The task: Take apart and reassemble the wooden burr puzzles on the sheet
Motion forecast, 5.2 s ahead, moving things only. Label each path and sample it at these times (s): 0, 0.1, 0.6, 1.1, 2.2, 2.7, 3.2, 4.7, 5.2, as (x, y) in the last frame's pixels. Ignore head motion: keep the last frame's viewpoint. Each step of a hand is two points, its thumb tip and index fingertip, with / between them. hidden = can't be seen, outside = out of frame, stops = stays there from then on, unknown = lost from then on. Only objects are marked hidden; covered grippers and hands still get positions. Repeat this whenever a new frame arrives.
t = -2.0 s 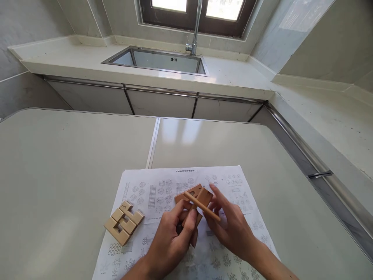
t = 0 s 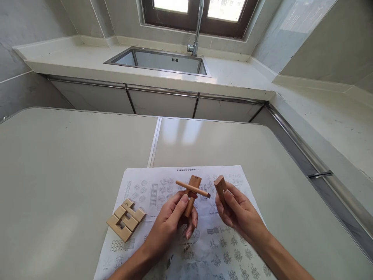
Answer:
dark flat wooden puzzle piece with oval slot: (193, 188) (195, 191) (196, 193) (196, 193) (200, 198) (200, 196) (201, 196) (226, 173) (235, 171)
dark flat notched wooden puzzle piece marked 1: (192, 194) (194, 198) (199, 202) (196, 201) (201, 202) (201, 201) (202, 200) (224, 172) (235, 173)
dark flat notched wooden puzzle piece marked 3: (222, 193) (221, 198) (215, 212) (208, 199) (206, 200) (205, 197) (206, 197) (226, 173) (235, 168)
left hand: (190, 194)/(196, 203) (192, 196)/(199, 205) (198, 202)/(204, 212) (195, 201)/(198, 215) (198, 208)/(200, 222) (199, 207)/(201, 221) (200, 208)/(202, 220) (197, 204)/(200, 225) (198, 205)/(199, 226)
right hand: (223, 189)/(212, 186) (222, 195)/(210, 192) (217, 208)/(205, 208) (216, 202)/(207, 196) (213, 202)/(207, 205) (213, 200)/(206, 203) (214, 200)/(205, 201) (227, 183)/(230, 192) (235, 178)/(235, 174)

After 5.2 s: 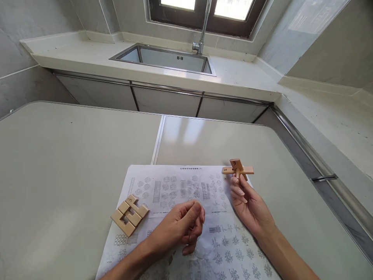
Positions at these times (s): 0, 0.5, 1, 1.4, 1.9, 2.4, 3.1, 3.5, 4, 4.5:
light notched wooden block marked 1: (123, 223) (123, 223) (123, 223) (126, 230) (153, 219) (188, 202) (197, 212) (198, 216) (198, 217) (185, 192)
light notched wooden block marked 2: (130, 214) (130, 214) (130, 214) (132, 221) (161, 216) (197, 197) stops
light notched wooden block marked 3: (137, 206) (137, 206) (137, 206) (138, 210) (168, 207) (202, 201) (201, 208) (200, 207) (199, 209) (183, 186)
left hand: (203, 203)/(202, 223) (203, 203)/(203, 223) (192, 236)/(189, 242) (148, 222)/(129, 198) (168, 218)/(164, 194) (193, 217)/(191, 188) (205, 236)/(202, 194) (206, 245)/(203, 200) (206, 246)/(203, 202) (194, 208)/(183, 177)
right hand: (239, 177)/(238, 174) (236, 178)/(232, 179) (218, 193)/(217, 198) (215, 199)/(214, 202) (214, 200)/(212, 204) (201, 216)/(205, 205) (209, 215)/(204, 205) (208, 214)/(209, 207) (209, 213)/(207, 208) (200, 218)/(199, 201)

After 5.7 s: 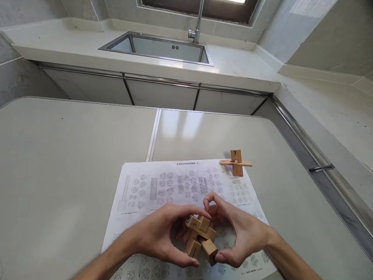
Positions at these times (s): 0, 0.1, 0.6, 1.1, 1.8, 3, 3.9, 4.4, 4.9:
dark flat wooden puzzle piece with oval slot: (236, 163) (236, 163) (236, 163) (236, 163) (236, 163) (236, 163) (236, 163) (223, 196) (164, 207)
dark flat notched wooden puzzle piece marked 1: (235, 163) (235, 163) (235, 163) (235, 163) (235, 163) (235, 163) (233, 162) (229, 205) (170, 196)
dark flat notched wooden puzzle piece marked 3: (237, 163) (237, 163) (237, 163) (237, 163) (237, 163) (237, 163) (233, 161) (241, 190) (171, 215)
light notched wooden block marked 1: (197, 237) (198, 243) (198, 219) (201, 203) (220, 168) (216, 168) stops
light notched wooden block marked 2: (207, 246) (208, 250) (203, 218) (206, 202) (220, 169) (217, 169) stops
light notched wooden block marked 3: (201, 229) (202, 233) (198, 209) (198, 201) (219, 167) (216, 167) stops
left hand: (201, 277)/(209, 225) outside/(212, 232) (206, 247)/(206, 201) (200, 230)/(198, 182) (190, 199)/(190, 194) (174, 185)/(172, 196) (181, 194)/(173, 201) (181, 211)/(182, 199) (173, 236)/(178, 189)
right hand: (219, 267)/(210, 217) (221, 273)/(209, 220) (210, 218)/(201, 202) (209, 200)/(204, 216) (225, 171)/(218, 178) (209, 188)/(209, 195) (240, 155)/(241, 158) (249, 196)/(239, 191) (184, 207)/(183, 202)

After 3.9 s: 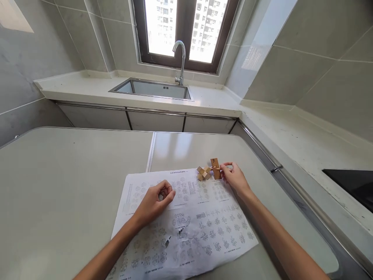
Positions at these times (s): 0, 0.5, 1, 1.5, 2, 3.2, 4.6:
dark flat wooden puzzle piece with oval slot: (217, 169) (203, 184) (165, 198) (167, 195) (172, 200) (164, 189) (178, 187)
dark flat notched wooden puzzle piece marked 1: (215, 169) (207, 191) (166, 191) (167, 190) (173, 197) (170, 195) (169, 194)
dark flat notched wooden puzzle piece marked 3: (216, 168) (214, 180) (169, 204) (170, 205) (174, 207) (164, 199) (169, 210)
left hand: (176, 191)/(170, 198) (176, 197)/(177, 194) (171, 210)/(174, 186) (176, 217)/(165, 179) (178, 224)/(174, 185) (166, 205)/(162, 179) (168, 200)/(161, 185)
right hand: (219, 163)/(221, 166) (217, 181)/(214, 182) (179, 197)/(177, 195) (180, 191)/(181, 184) (176, 200)/(173, 190) (175, 216)/(168, 189) (188, 191)/(185, 191)

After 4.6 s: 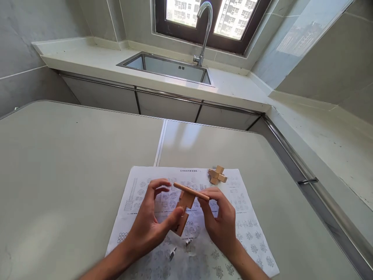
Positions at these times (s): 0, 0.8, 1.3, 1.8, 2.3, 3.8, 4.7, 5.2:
dark flat wooden puzzle piece with oval slot: (191, 191) (187, 195) (198, 181) (192, 208) (193, 209) (147, 174) stops
dark flat notched wooden puzzle piece marked 1: (184, 208) (182, 205) (139, 180) stops
dark flat notched wooden puzzle piece marked 3: (180, 222) (177, 211) (178, 211) (172, 198) (170, 205) (129, 187) stops
light notched wooden block marked 1: (217, 175) (217, 175) (217, 175) (217, 175) (217, 175) (217, 175) (214, 175) (184, 203)
light notched wooden block marked 2: (218, 176) (218, 176) (218, 176) (218, 176) (218, 176) (218, 176) (215, 176) (184, 202)
light notched wooden block marked 3: (217, 174) (217, 174) (217, 174) (217, 174) (217, 174) (217, 174) (214, 173) (186, 196)
left hand: (178, 207)/(170, 186) (184, 200)/(182, 196) (182, 207)/(181, 185) (174, 196)/(169, 202) (171, 194)/(170, 191) (181, 220)/(178, 228) (179, 216)/(178, 227) (185, 221)/(183, 186)
right hand: (203, 197)/(200, 199) (195, 203)/(194, 209) (203, 190)/(203, 195) (199, 191)/(202, 207) (197, 192)/(195, 192) (207, 184)/(203, 198) (218, 174)/(220, 180) (195, 208)/(196, 204)

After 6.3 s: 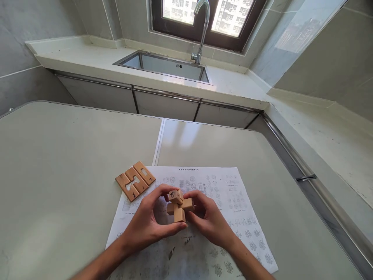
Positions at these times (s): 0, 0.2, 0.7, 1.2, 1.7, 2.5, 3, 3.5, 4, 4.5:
light notched wooden block marked 1: (179, 212) (176, 206) (175, 201) (177, 203) (177, 205) (175, 202) (172, 204) (166, 205) (157, 211) (98, 233)
light notched wooden block marked 2: (184, 205) (186, 204) (189, 197) (188, 196) (188, 196) (188, 196) (178, 203) (176, 207) (170, 223) (103, 252)
light notched wooden block marked 3: (175, 198) (174, 194) (173, 191) (176, 193) (181, 200) (192, 184) (186, 199) (180, 204) (172, 210) (121, 221)
left hand: (184, 223)/(179, 195) (182, 216)/(178, 191) (181, 210)/(176, 185) (182, 215)/(178, 188) (183, 215)/(177, 187) (178, 211)/(174, 194) (178, 216)/(180, 189) (179, 215)/(182, 191) (170, 225)/(172, 198) (124, 243)/(113, 213)
right hand: (181, 210)/(182, 202) (181, 210)/(181, 199) (188, 199)/(185, 194) (190, 203)/(185, 195) (187, 207)/(184, 201) (199, 190)/(198, 187) (189, 212)/(185, 202) (187, 213)/(183, 211) (193, 197)/(188, 200) (190, 204)/(184, 207)

